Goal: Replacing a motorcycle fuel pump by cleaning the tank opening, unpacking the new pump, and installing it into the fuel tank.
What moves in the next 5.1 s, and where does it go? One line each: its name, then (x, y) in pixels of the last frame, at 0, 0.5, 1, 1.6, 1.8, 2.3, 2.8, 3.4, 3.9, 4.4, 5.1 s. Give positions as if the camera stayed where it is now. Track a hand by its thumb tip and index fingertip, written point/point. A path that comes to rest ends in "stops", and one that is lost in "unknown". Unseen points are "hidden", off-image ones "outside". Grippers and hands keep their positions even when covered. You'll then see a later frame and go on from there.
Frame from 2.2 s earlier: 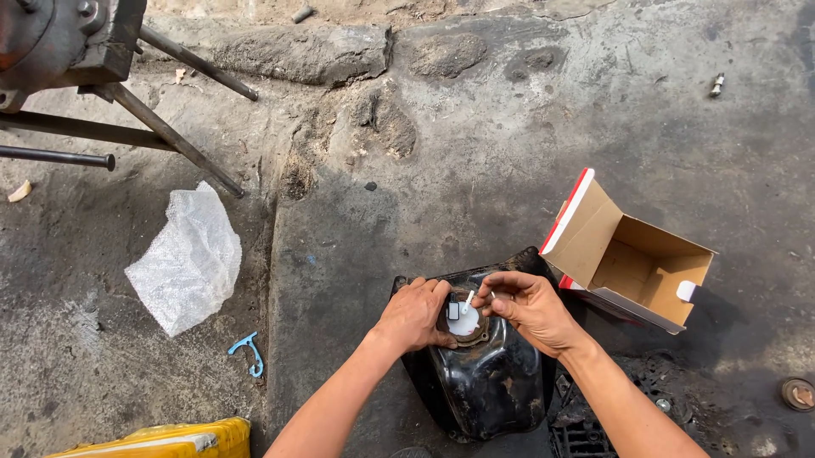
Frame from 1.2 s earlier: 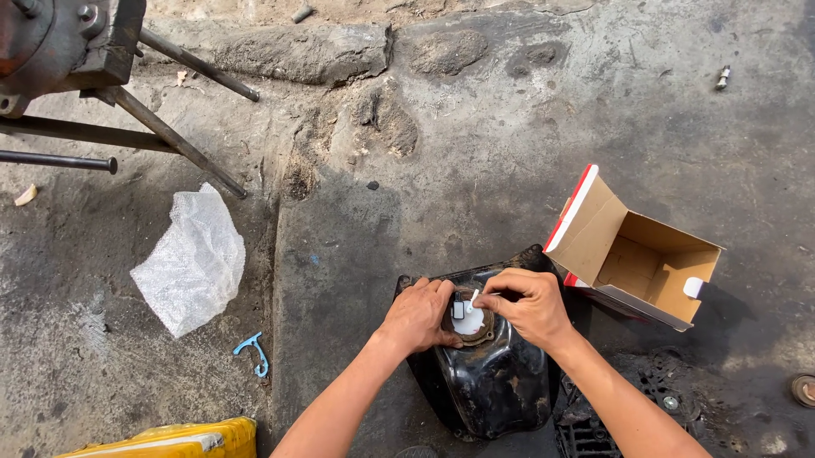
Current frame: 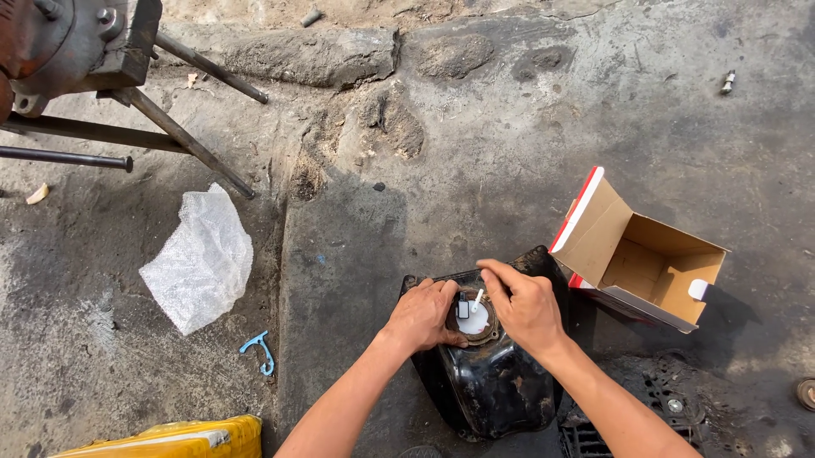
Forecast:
metal hex key: (490, 288) (516, 272) (470, 288) (468, 292) (468, 292) (464, 289) (466, 293) (450, 297) (442, 300) (448, 296) (451, 292)
left hand: (464, 347)/(453, 296) (436, 311)/(437, 280) (435, 299)/(450, 292) (459, 331)/(459, 296) (462, 334)/(464, 301) (458, 329)/(454, 304) (462, 312)/(451, 305) (461, 349)/(449, 297) (458, 346)/(445, 300) stops
right hand: (490, 275)/(479, 268) (507, 276)/(496, 273) (498, 269)/(492, 264) (500, 269)/(496, 266) (493, 274)/(488, 271) (471, 276)/(464, 277) (468, 282)/(461, 281) (452, 293)/(443, 289) (440, 302)/(435, 292) (458, 277)/(444, 264) (453, 270)/(437, 252)

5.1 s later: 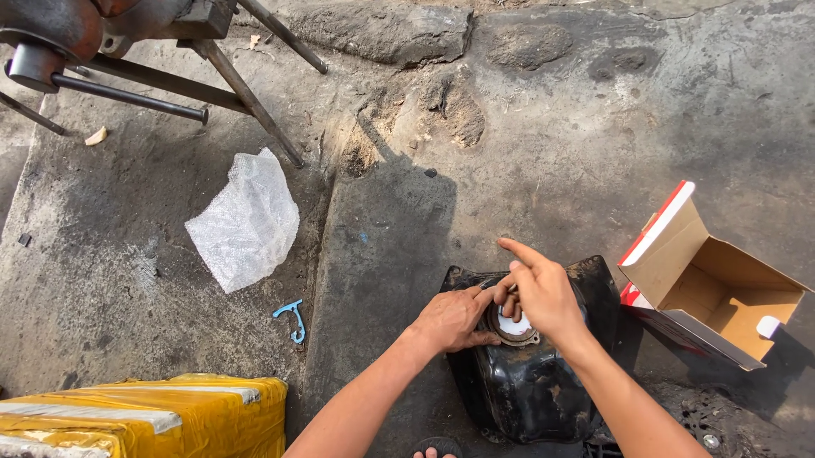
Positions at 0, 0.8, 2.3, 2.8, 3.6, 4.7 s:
metal hex key: (507, 290) (489, 292) (507, 284) (492, 294) (496, 294) (514, 284)
right hand: (514, 267)/(497, 247) (482, 300)/(485, 296) (513, 268)/(486, 252) (492, 297)/(488, 290) (492, 296)/(492, 290) (517, 260)/(505, 243)

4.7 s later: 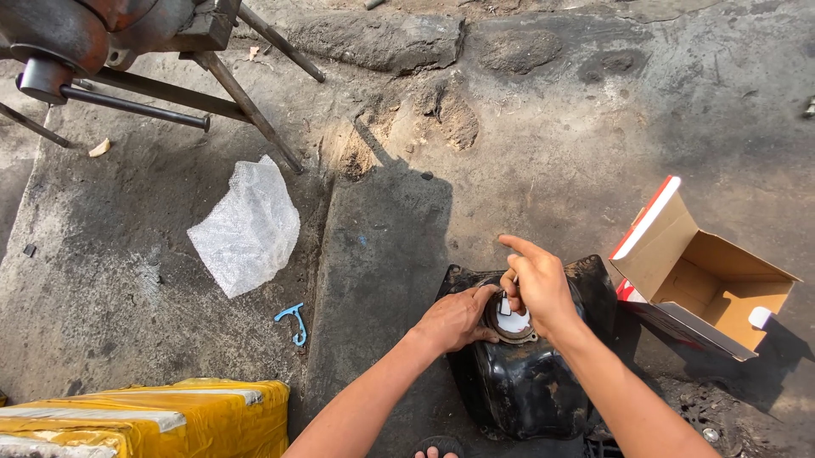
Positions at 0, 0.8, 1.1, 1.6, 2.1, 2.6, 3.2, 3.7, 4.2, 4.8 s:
metal hex key: (511, 282) (504, 294) (500, 286) (513, 274) (515, 285) (509, 322) (500, 333) (511, 334) (503, 342) (516, 326)
left hand: (496, 341)/(491, 291) (497, 341)/(494, 292) (494, 331)/(488, 291) (475, 289)/(487, 280) (482, 304)/(490, 287) (492, 333)/(495, 323) (488, 339)/(494, 307) (490, 341)/(486, 279) stops
right hand: (513, 258)/(500, 242) (500, 308)/(498, 296) (492, 291)/(492, 285) (550, 250)/(535, 250) (545, 264)/(536, 267) (511, 322)/(503, 311) (500, 358)/(496, 346) (515, 311)/(491, 305) (497, 358)/(504, 348) (517, 305)/(499, 281)

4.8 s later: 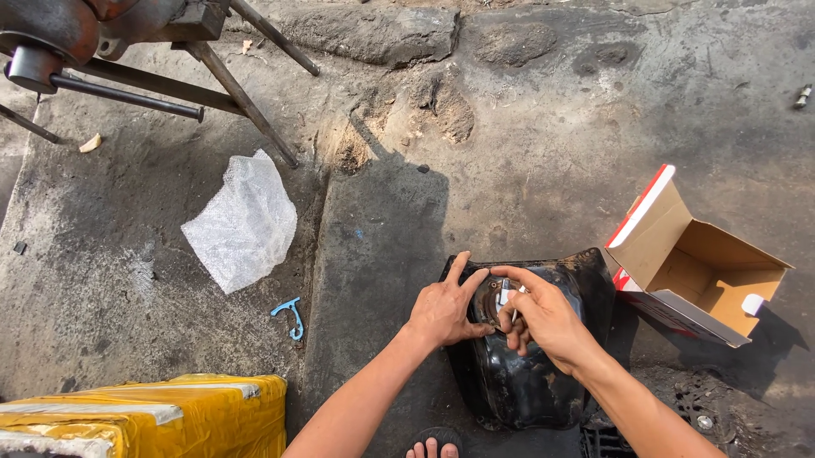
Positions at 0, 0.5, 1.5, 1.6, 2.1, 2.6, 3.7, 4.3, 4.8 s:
metal hex key: (512, 317) (513, 324) (502, 322) (506, 320) (509, 320) (517, 330) (512, 320) (505, 327) (494, 313)
left hand: (486, 331)/(481, 270) (483, 330)/(479, 272) (488, 333)/(481, 267) (486, 333)/(483, 268) (479, 329)/(478, 271) (483, 333)/(476, 273) (486, 334)/(478, 266) (483, 325)/(473, 325) (489, 326)/(471, 325)
right hand: (513, 296)/(495, 273) (528, 318)/(503, 316) (499, 311)/(485, 290) (511, 301)/(489, 279) (526, 297)/(492, 322) (528, 318)/(503, 334) (519, 308)/(508, 270) (516, 333)/(485, 317) (478, 308)/(474, 298)

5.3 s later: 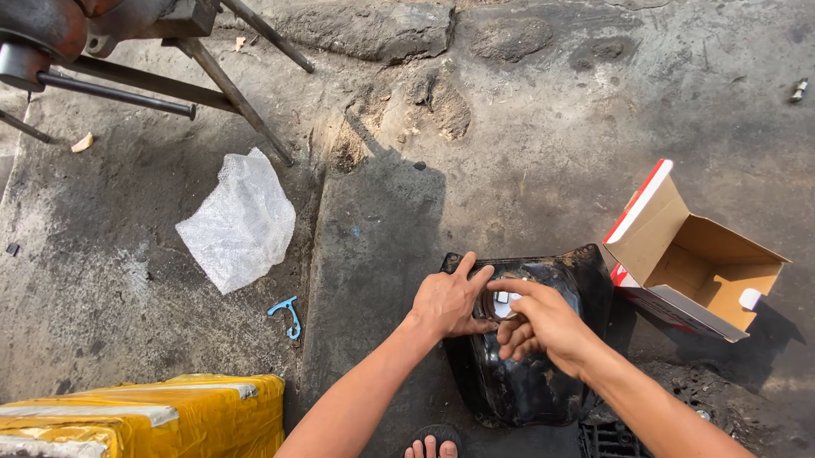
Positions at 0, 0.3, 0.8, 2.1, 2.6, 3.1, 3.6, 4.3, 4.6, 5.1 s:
black motorcycle fuel tank: (522, 340) (525, 340) (526, 343) (521, 338) (502, 313) stops
metal hex key: (508, 316) (516, 319) (505, 330) (505, 329) (479, 301) (486, 295) (477, 292) (484, 288) (486, 296) (487, 278)
left hand: (487, 327)/(485, 267) (484, 324)/(486, 265) (489, 329)/(490, 265) (489, 329)/(486, 269) (468, 304)/(465, 242) (468, 299)/(465, 242) (467, 303)/(466, 241) (472, 301)/(466, 240) (474, 302)/(467, 240) (476, 298)/(467, 284)
right hand: (517, 306)/(492, 287) (526, 313)/(494, 317) (495, 344)/(498, 336) (504, 326)/(512, 312) (477, 289)/(470, 266) (491, 300)/(470, 301) (455, 300)/(470, 309) (490, 260)/(468, 246) (483, 289)/(486, 272) (480, 285)/(491, 275)

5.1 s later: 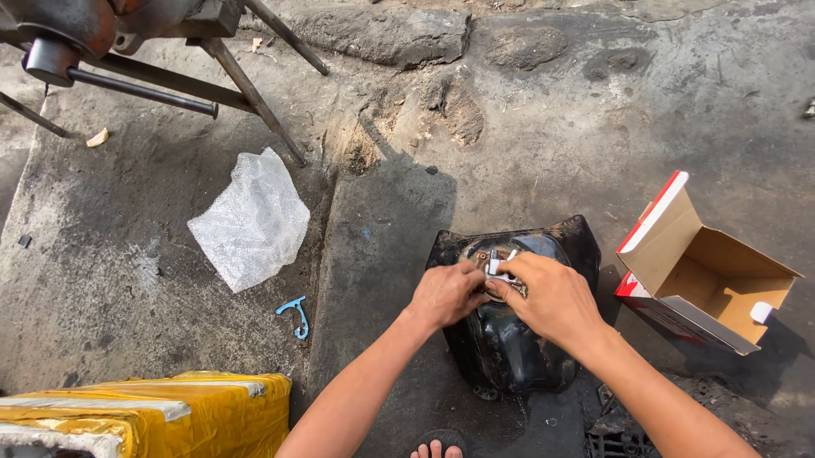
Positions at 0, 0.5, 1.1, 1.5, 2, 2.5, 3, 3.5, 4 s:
metal hex key: (499, 279) (490, 287) (510, 305) (493, 290) (486, 290) (484, 290) (517, 266) (550, 269) (549, 273)
left hand: (484, 299)/(476, 284) (477, 293)/(481, 249) (487, 301)/(483, 238) (477, 298)/(483, 235) (485, 302)/(484, 236) (480, 299)/(483, 236) (452, 270)/(459, 244) (468, 274)/(473, 250) (509, 286)/(507, 271)
right hand: (492, 285)/(503, 276) (463, 243)/(481, 302) (512, 304)/(494, 298) (477, 298)/(483, 290) (480, 292)/(497, 280) (480, 290)/(508, 298) (549, 241)/(528, 247) (571, 261)/(566, 241) (568, 265)/(566, 254)

